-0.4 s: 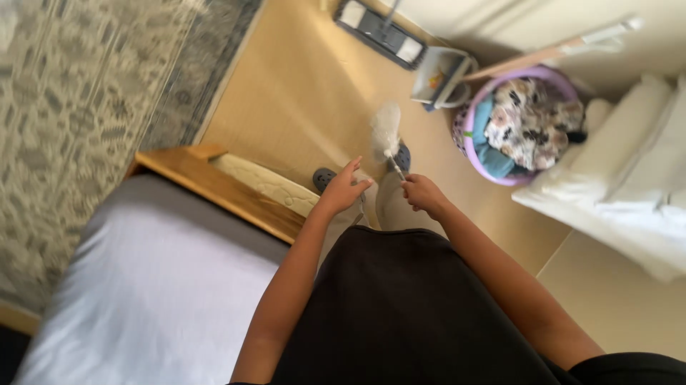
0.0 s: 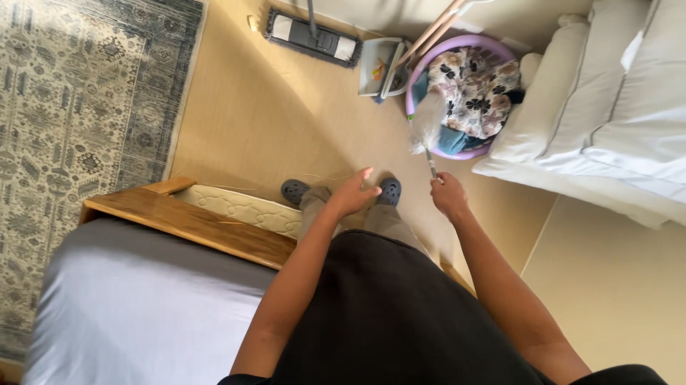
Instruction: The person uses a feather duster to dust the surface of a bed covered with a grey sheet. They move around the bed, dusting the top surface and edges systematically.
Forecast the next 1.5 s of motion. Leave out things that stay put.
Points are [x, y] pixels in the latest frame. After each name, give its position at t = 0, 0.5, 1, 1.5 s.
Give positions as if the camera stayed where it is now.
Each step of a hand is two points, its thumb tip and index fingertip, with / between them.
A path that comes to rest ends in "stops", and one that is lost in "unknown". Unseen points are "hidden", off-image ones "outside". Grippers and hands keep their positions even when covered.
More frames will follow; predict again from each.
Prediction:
grey-white feather duster: [428, 126] [475, 85] stops
left hand: [379, 190]/[370, 167] [407, 208]/[398, 187] [312, 183]/[300, 166] [204, 172]/[193, 163]
right hand: [433, 180]/[435, 177] [433, 209]/[435, 203] [335, 175]/[338, 166] [203, 160]/[209, 151]

